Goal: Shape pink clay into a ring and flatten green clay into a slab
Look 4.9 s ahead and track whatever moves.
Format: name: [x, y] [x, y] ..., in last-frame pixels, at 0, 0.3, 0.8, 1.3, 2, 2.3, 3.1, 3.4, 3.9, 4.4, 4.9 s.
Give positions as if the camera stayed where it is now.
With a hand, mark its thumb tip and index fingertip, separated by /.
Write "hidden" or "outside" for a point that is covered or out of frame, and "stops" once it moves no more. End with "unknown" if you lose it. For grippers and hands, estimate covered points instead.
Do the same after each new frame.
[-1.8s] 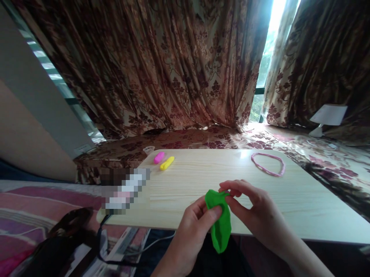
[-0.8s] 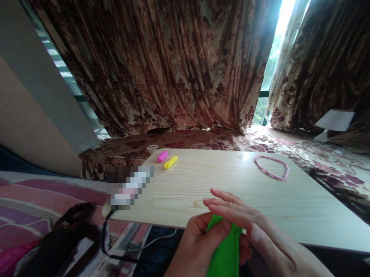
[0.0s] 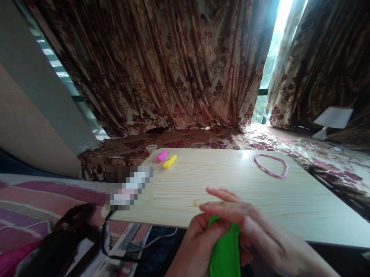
green clay slab: [225, 250] [220, 225] [229, 241] [233, 220] [239, 250] [244, 253] [243, 255] [243, 257] [230, 237] [233, 231] [233, 246]
left hand: [232, 219]/[241, 231] [221, 208]/[225, 203] [229, 214]/[232, 208] [228, 217]/[227, 208] [233, 223]/[240, 230] [239, 229]/[248, 237] [237, 229]/[244, 223] [238, 228]/[246, 219] [222, 215]/[226, 208] [244, 240]/[247, 232] [236, 223]/[247, 226]
right hand: [244, 225]/[217, 204] [233, 219]/[227, 196] [232, 215]/[216, 202] [238, 211]/[233, 211] [246, 232]/[223, 214] [246, 229]/[218, 211] [248, 232]/[219, 219] [246, 235]/[214, 219] [252, 223]/[229, 204] [242, 211]/[230, 196] [233, 213]/[218, 207]

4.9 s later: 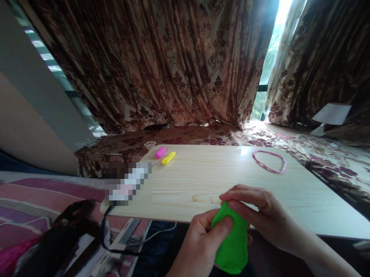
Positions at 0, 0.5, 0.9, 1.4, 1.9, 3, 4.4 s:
green clay slab: [231, 238] [234, 242] [234, 249] [230, 248] [222, 213] [218, 183] [219, 182]
left hand: [235, 216]/[245, 219] [236, 220]/[250, 233] [239, 223]/[253, 227] [234, 221]/[246, 227] [234, 207]/[236, 208] [214, 196]/[218, 182] [217, 191]/[220, 181]
right hand: [232, 206]/[217, 201] [250, 203]/[222, 202] [251, 221]/[222, 214] [248, 217]/[219, 214] [239, 191]/[227, 179] [231, 196]/[226, 182] [234, 183]/[227, 176]

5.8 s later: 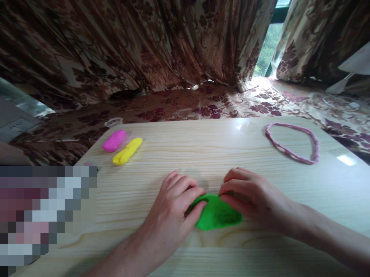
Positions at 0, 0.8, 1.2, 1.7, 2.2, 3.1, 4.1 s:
green clay slab: [214, 212] [212, 213] [217, 208] [219, 208] [219, 214] [220, 221] [220, 231]
left hand: [202, 200]/[208, 198] [199, 204]/[204, 199] [196, 210]/[200, 202] [215, 204]/[219, 181] [210, 197]/[215, 187] [213, 197]/[216, 192] [222, 205]/[229, 206]
right hand: [225, 197]/[220, 198] [225, 213]/[210, 195] [250, 197]/[236, 190] [237, 188]/[230, 188] [237, 198]/[229, 184] [229, 197]/[225, 198] [232, 207]/[216, 199]

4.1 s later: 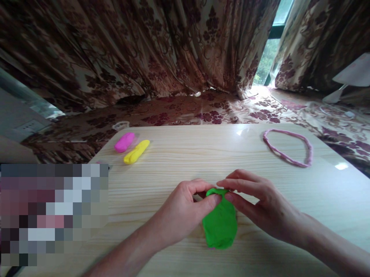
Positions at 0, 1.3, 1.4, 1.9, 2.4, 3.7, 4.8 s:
green clay slab: [220, 219] [222, 252] [221, 251] [222, 211] [231, 219] [228, 220] [226, 218]
left hand: [222, 197]/[229, 199] [235, 234]/[245, 245] [233, 233]/[241, 238] [214, 192]/[213, 185] [215, 195]/[214, 189] [225, 205]/[229, 210] [215, 199]/[218, 200]
right hand: [231, 199]/[218, 192] [256, 239]/[220, 200] [254, 250]/[221, 207] [228, 212]/[227, 220] [230, 203]/[229, 215] [233, 204]/[228, 215] [233, 209]/[243, 222]

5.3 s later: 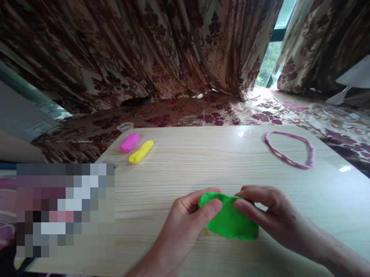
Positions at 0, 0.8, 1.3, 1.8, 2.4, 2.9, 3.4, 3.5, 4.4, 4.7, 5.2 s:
green clay slab: [229, 217] [229, 222] [224, 218] [214, 203] [224, 210] [225, 222] [225, 221] [225, 219] [214, 216] [215, 219] [216, 220]
left hand: [219, 201]/[223, 197] [222, 207]/[221, 213] [216, 204]/[216, 210] [203, 198]/[206, 188] [228, 210]/[226, 212] [230, 219]/[227, 230] [231, 218]/[230, 230] [227, 213]/[230, 214] [203, 207]/[206, 202] [204, 223]/[211, 203] [227, 256]/[224, 215]
right hand: [235, 203]/[254, 222] [237, 207]/[243, 223] [245, 199]/[251, 217] [240, 197]/[234, 201] [237, 208]/[232, 209] [234, 210]/[232, 218] [234, 207]/[230, 208] [236, 209]/[230, 208] [240, 201]/[239, 211] [236, 199]/[222, 183] unknown

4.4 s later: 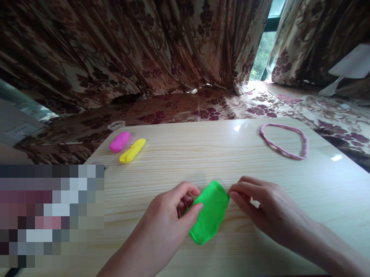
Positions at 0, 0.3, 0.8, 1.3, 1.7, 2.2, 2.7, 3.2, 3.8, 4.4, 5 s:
green clay slab: [209, 212] [209, 216] [212, 216] [211, 216] [212, 217] [212, 216] [214, 223] [210, 212] [205, 210] stops
left hand: [197, 204]/[201, 199] [198, 221]/[205, 200] [222, 252]/[220, 211] [222, 250]/[219, 210] [223, 253]/[219, 212] [220, 248]/[220, 212] [223, 195]/[228, 190] [191, 193]/[191, 186] [206, 249]/[210, 227] [203, 244]/[210, 226] [203, 244]/[209, 228]
right hand: [235, 196]/[234, 206] [231, 194]/[216, 180] unknown

